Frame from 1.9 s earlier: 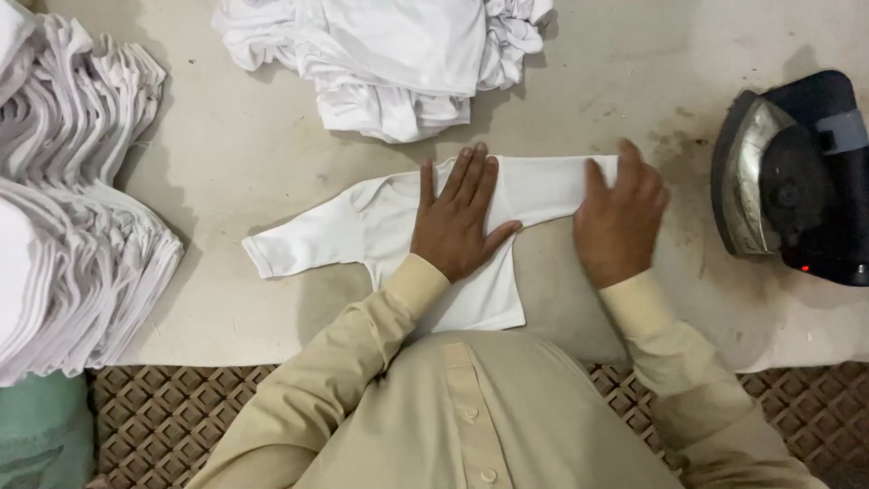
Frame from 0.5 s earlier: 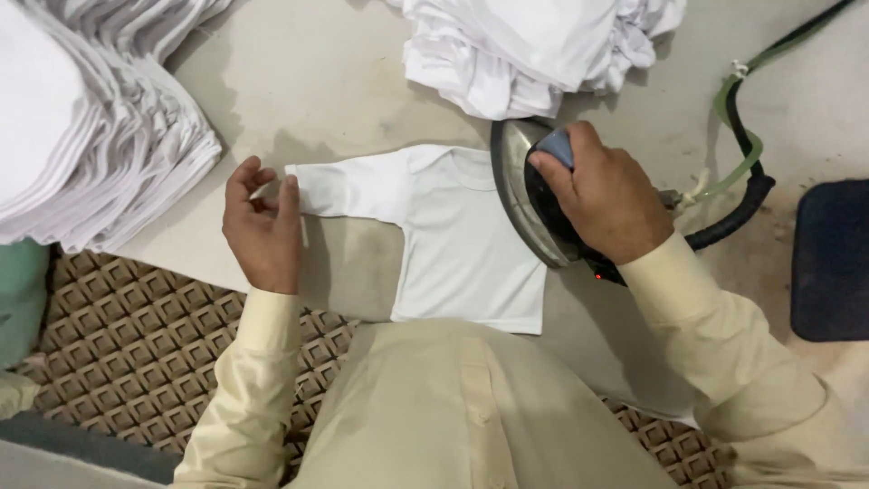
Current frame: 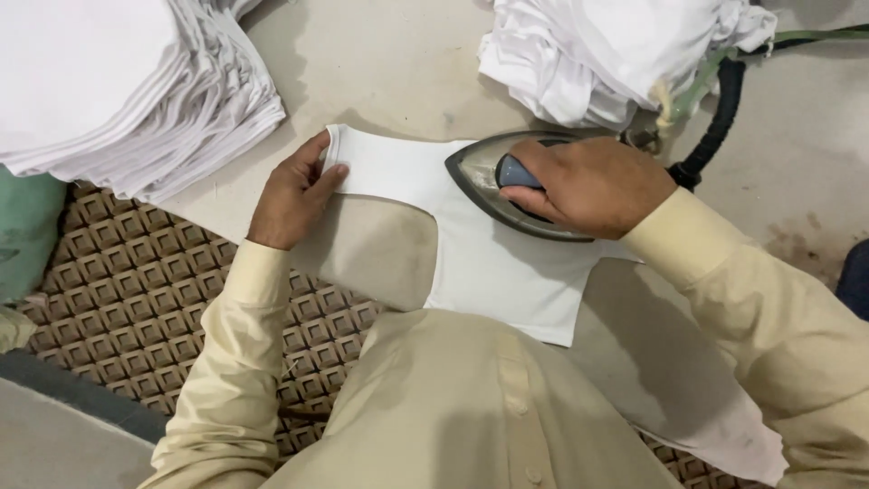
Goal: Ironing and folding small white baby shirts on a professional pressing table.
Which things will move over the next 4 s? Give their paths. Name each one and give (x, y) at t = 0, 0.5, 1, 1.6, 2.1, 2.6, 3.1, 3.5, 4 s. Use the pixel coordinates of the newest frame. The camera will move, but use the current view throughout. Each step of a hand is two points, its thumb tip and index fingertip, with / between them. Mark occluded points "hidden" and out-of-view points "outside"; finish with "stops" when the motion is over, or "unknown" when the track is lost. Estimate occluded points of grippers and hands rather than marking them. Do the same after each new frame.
steam iron: (536, 186) (398, 193) (372, 204) (469, 207) (562, 346) (778, 409) outside stops
white baby shirt: (509, 251) (497, 269) (497, 269) (491, 272) (506, 264) (515, 272) (511, 263) (323, 245) outside
left hand: (337, 168)/(333, 131) (285, 169)/(276, 150) (296, 174)/(271, 149) (339, 180)/(287, 142) (343, 178)/(291, 143) (337, 185)/(291, 150) (357, 146)/(320, 135) outside outside
right hand: (513, 188)/(525, 161) (361, 185)/(382, 159) (334, 164)/(369, 146) (466, 123)/(503, 122) (595, 293)/(609, 297) (864, 349)/(829, 399) (780, 232)/(834, 193) (573, 216)/(581, 197) outside

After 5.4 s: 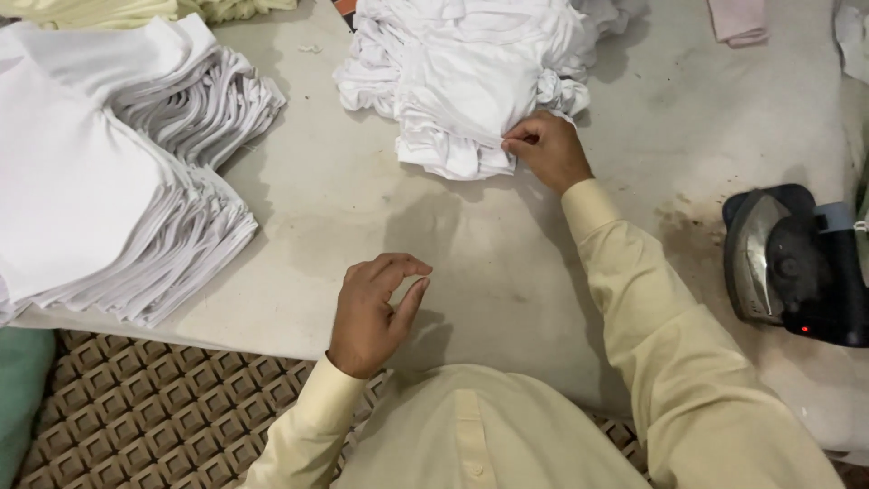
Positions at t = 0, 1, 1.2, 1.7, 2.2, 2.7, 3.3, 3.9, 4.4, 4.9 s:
white baby shirt: (482, 88) (481, 315) (469, 308) (465, 325) (481, 384) (488, 190) (478, 286) (474, 283) (471, 282) (467, 279)
left hand: (423, 282)/(429, 272) (444, 331)/(452, 316) (371, 295)/(369, 280) (376, 306)/(384, 289) (375, 328)/(398, 337) (392, 279)/(405, 241) (382, 191)/(390, 151) (334, 237)/(332, 245) (334, 241)/(325, 237) (332, 248)/(316, 233)
right hand: (506, 144)/(507, 138) (516, 310)/(522, 263) (565, 312)/(557, 294) (542, 344)/(536, 320) (615, 363)/(585, 373) (588, 277)/(580, 260) (577, 201)/(578, 156) (460, 239)/(461, 226) (462, 240)/(452, 225) (446, 240)/(440, 232)

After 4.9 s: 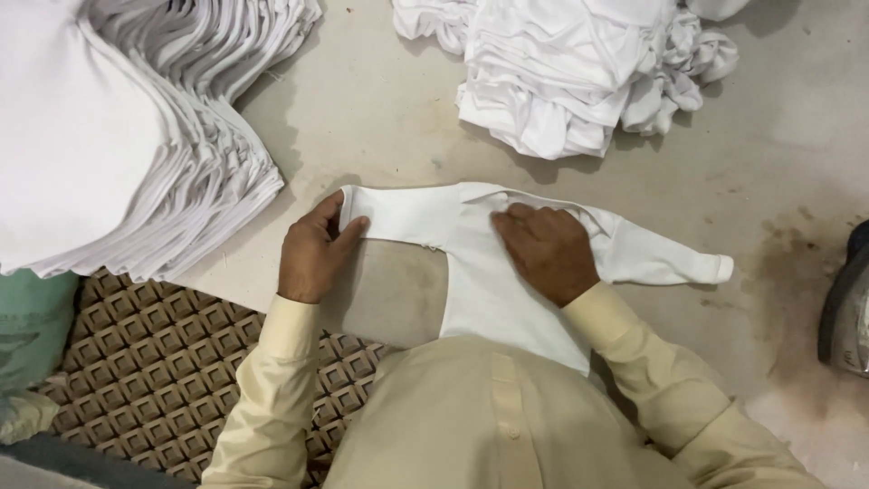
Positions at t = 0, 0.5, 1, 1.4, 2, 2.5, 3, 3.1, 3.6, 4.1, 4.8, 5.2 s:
steam iron: (850, 302) (850, 302) (850, 302) (850, 302) (850, 302) (850, 302) (850, 302) (850, 302) (850, 302) (850, 302) outside (694, 285)
white baby shirt: (516, 276) (522, 280) (525, 284) (529, 290) (534, 282) (535, 281) (533, 280) (533, 281) (536, 276) (545, 276) (534, 278) (529, 280)
left hand: (365, 221)/(346, 196) (379, 236)/(359, 191) (514, 320)/(512, 259) (538, 276)/(547, 264) (582, 224)/(581, 221) (583, 221)/(582, 213) (583, 218)/(575, 218) (582, 214)/(559, 213) (579, 199)/(576, 190) (634, 276)/(622, 212) (627, 278)/(624, 212) (616, 271)/(611, 207)
right hand: (501, 231)/(495, 218) (490, 299)/(488, 288) (473, 379)/(470, 355) (657, 313)/(687, 293) (729, 252)/(746, 242) (710, 269)/(731, 247) (704, 278)/(713, 245) (734, 275)/(738, 242) (733, 275)/(730, 243) (683, 255)/(689, 232) outside (723, 284)/(731, 244)

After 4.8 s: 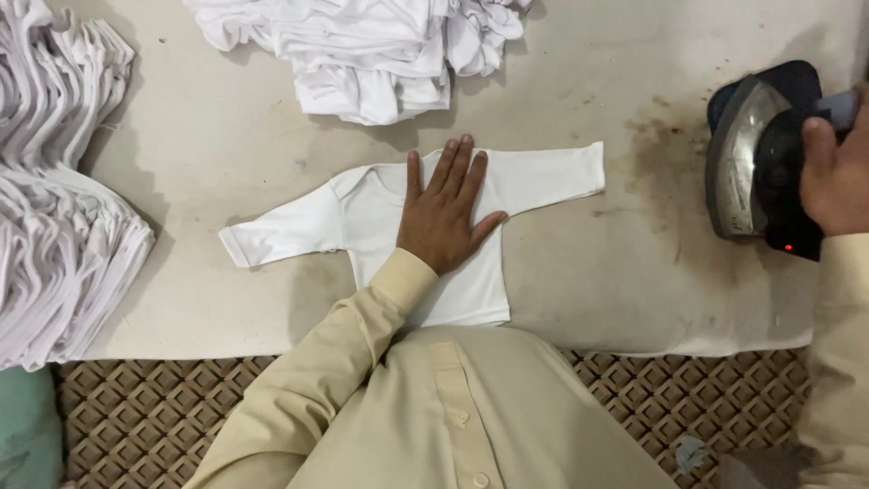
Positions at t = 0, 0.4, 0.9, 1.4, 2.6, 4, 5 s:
steam iron: (777, 163) (581, 200) (450, 166) (346, 207) (406, 297) (775, 152) hidden
white baby shirt: (428, 242) (421, 245) (418, 251) (422, 263) (402, 258) (424, 253) outside
left hand: (505, 213)/(482, 152) (490, 211)/(466, 152) (247, 240)/(236, 239) (223, 257)/(209, 235) (231, 262)/(180, 246) (230, 246)/(195, 239) outside
right hand: (820, 118)/(852, 101) (577, 190)/(579, 151) (421, 164)/(428, 123) (281, 246)/(266, 208) (350, 343)/(363, 302) (838, 76)/(815, 88) outside

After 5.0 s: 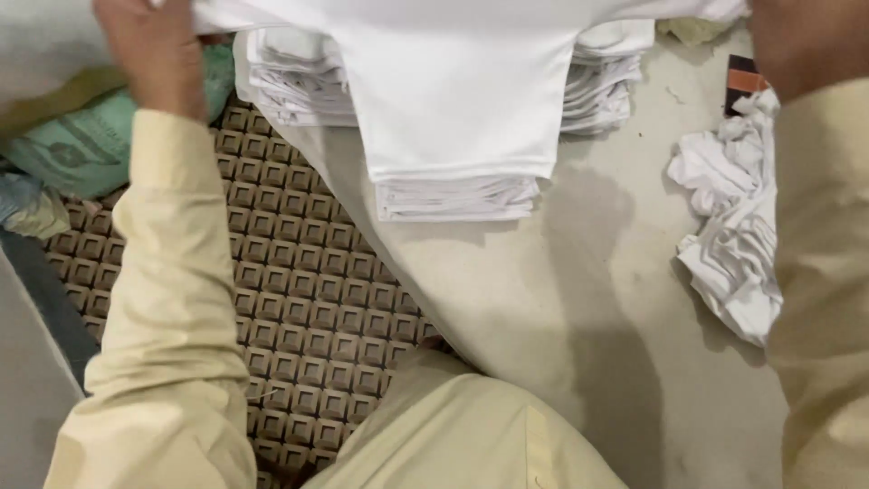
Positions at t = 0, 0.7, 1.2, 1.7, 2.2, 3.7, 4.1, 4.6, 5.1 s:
white baby shirt: (459, 68) (429, 85) stops
white baby shirt: hidden hidden outside (646, 433) (610, 425) (674, 440) (670, 430) (658, 417) (666, 424)
left hand: outside (445, 225)/(452, 218) (578, 370)/(590, 361) (591, 421)/(599, 407) (518, 356)/(532, 349) (603, 385)/(603, 370) (600, 269)/(570, 273) (584, 274)/(562, 274) (585, 293)/(559, 250)
right hand: (822, 27)/(801, 45) (632, 333)/(633, 316) outside (704, 439)/(690, 417) outside outside outside (683, 350)/(686, 332) (674, 372)/(680, 346)

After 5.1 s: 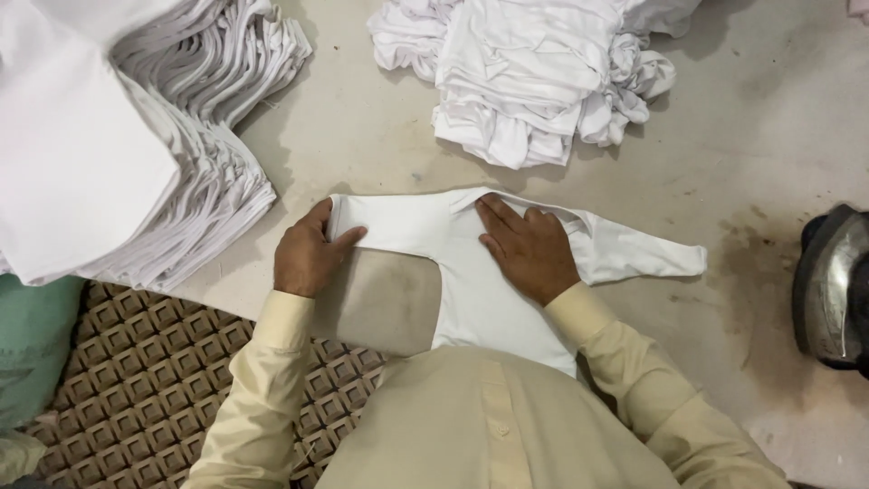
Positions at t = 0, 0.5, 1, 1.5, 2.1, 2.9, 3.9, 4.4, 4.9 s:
steam iron: (836, 288) (836, 288) (836, 288) (836, 288) (836, 288) (836, 288) (836, 288) (864, 294) (618, 263)
left hand: (364, 227)/(331, 201) (477, 241)/(463, 195) (484, 365)/(488, 312) (558, 229)/(573, 210) (561, 212)/(558, 211) (549, 201)/(551, 195) (607, 269)/(592, 210) (599, 269)/(590, 207) (490, 233)/(499, 200)
right hand: (483, 236)/(479, 209) (432, 353)/(442, 333) (545, 359)/(544, 333) (717, 242)/(759, 229) (696, 244)/(717, 241) (700, 269)/(709, 234) (555, 358)/(561, 367) outside (619, 257)/(634, 227)

